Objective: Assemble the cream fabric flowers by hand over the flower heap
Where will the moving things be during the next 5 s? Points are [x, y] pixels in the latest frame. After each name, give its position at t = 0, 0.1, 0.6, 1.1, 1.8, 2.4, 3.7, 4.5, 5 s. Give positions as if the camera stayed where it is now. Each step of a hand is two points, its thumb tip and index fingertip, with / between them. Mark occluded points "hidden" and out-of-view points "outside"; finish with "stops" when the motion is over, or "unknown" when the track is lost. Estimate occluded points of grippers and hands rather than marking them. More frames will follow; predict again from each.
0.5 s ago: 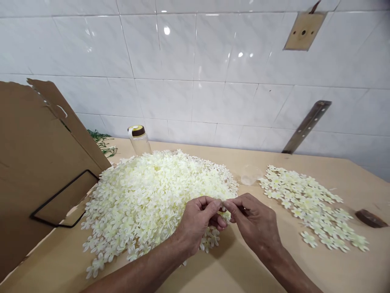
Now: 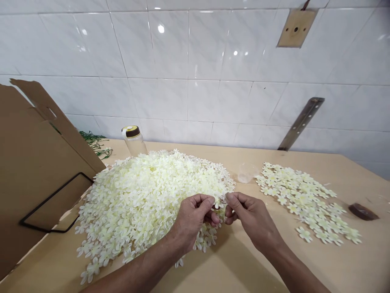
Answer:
small stack of cream fabric flowers: [218, 203] [219, 203] [216, 206] [219, 208] stops
right hand: [228, 196]/[228, 213] [231, 193]/[230, 208] [222, 205]/[219, 200] [222, 203]/[222, 208] [232, 191]/[230, 186] [221, 203]/[218, 205] [221, 204]/[220, 202] [226, 200]/[224, 209] [224, 201]/[220, 207]

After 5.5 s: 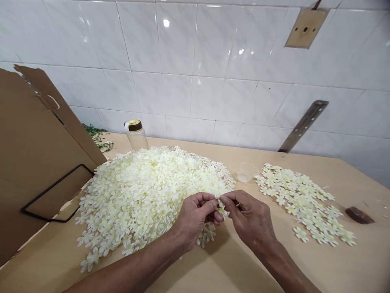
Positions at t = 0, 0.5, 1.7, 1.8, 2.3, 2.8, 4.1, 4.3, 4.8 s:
small stack of cream fabric flowers: [221, 208] [221, 199] [219, 204] [220, 204] [218, 204] [221, 203] [223, 203] [220, 201] [213, 195]
left hand: [222, 200]/[217, 203] [220, 200]/[216, 203] [219, 207]/[216, 201] [219, 201]/[217, 202] [219, 200]/[220, 205] [219, 198]/[215, 209] [222, 200]/[219, 204] [220, 199]/[217, 204] [213, 198]/[209, 195]
right hand: [225, 198]/[222, 203] [229, 191]/[229, 205] [224, 196]/[224, 204] [225, 196]/[225, 204] [225, 197]/[224, 204] [227, 193]/[223, 198] [227, 191]/[234, 212] [223, 191]/[231, 212] [217, 187]/[225, 207]

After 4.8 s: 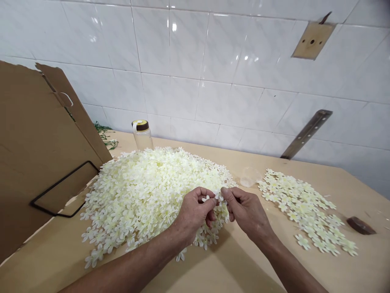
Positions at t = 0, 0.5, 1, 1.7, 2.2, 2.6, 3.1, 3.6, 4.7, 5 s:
small stack of cream fabric flowers: [218, 198] [197, 189] [205, 187] [226, 204] [227, 206] [227, 204] [226, 203] [228, 204] [231, 209] [229, 210]
left hand: [218, 201]/[214, 198] [206, 189]/[205, 188] [205, 182]/[209, 179] [224, 205]/[226, 200] [226, 207]/[225, 214] [228, 207]/[225, 207] [229, 206]/[222, 206] [227, 201]/[222, 208] [232, 210]/[225, 214] [229, 213]/[226, 216]
right hand: [223, 190]/[229, 210] [219, 178]/[219, 187] [225, 191]/[220, 193] [229, 207]/[227, 218] [242, 196]/[247, 211] [235, 200]/[236, 216] [233, 201]/[230, 213] [238, 197]/[237, 210] [235, 197]/[243, 218] [233, 201]/[237, 217]

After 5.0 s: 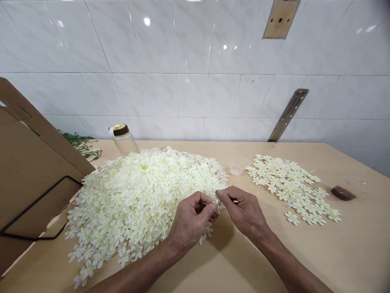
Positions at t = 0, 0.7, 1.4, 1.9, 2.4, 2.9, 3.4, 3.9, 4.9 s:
small stack of cream fabric flowers: [216, 202] [217, 202] [209, 194] [201, 185] [199, 183] [194, 182] [192, 181] [191, 184] [191, 186]
left hand: [217, 205]/[214, 209] [214, 208]/[214, 210] [207, 200]/[207, 202] [199, 191]/[199, 193] [199, 186]/[197, 190] [195, 182]/[193, 188] [190, 178]/[191, 189] [193, 180]/[195, 190] [191, 179]/[194, 189]
right hand: [219, 193]/[226, 207] [230, 180]/[230, 193] [214, 167]/[218, 181] [199, 166]/[201, 176] [203, 172]/[209, 184] [210, 167]/[221, 182] [205, 169]/[203, 172] [197, 185]/[194, 185] [194, 186]/[195, 189]

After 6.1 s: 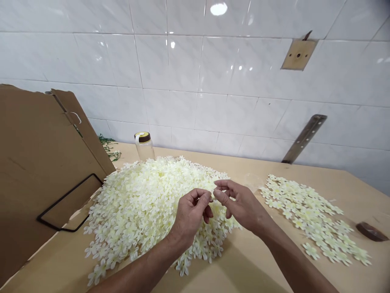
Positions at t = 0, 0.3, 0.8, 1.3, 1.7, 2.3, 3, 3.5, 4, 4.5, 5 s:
right hand: [215, 194]/[212, 189] [214, 195]/[213, 204] [216, 192]/[222, 202] [222, 185]/[228, 203] [217, 189]/[226, 206] [217, 189]/[220, 202] [217, 190]/[218, 202] [216, 190]/[212, 195] [221, 184]/[223, 195] [221, 185]/[223, 187] [226, 181]/[230, 188]

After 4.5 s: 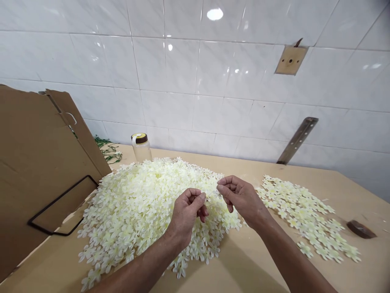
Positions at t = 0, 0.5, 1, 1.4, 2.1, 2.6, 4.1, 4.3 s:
right hand: [218, 186]/[220, 187] [223, 182]/[226, 188] [215, 189]/[214, 193] [215, 188]/[212, 191] [208, 195]/[211, 204] [211, 192]/[215, 205] [218, 182]/[218, 190] [219, 182]/[220, 194]

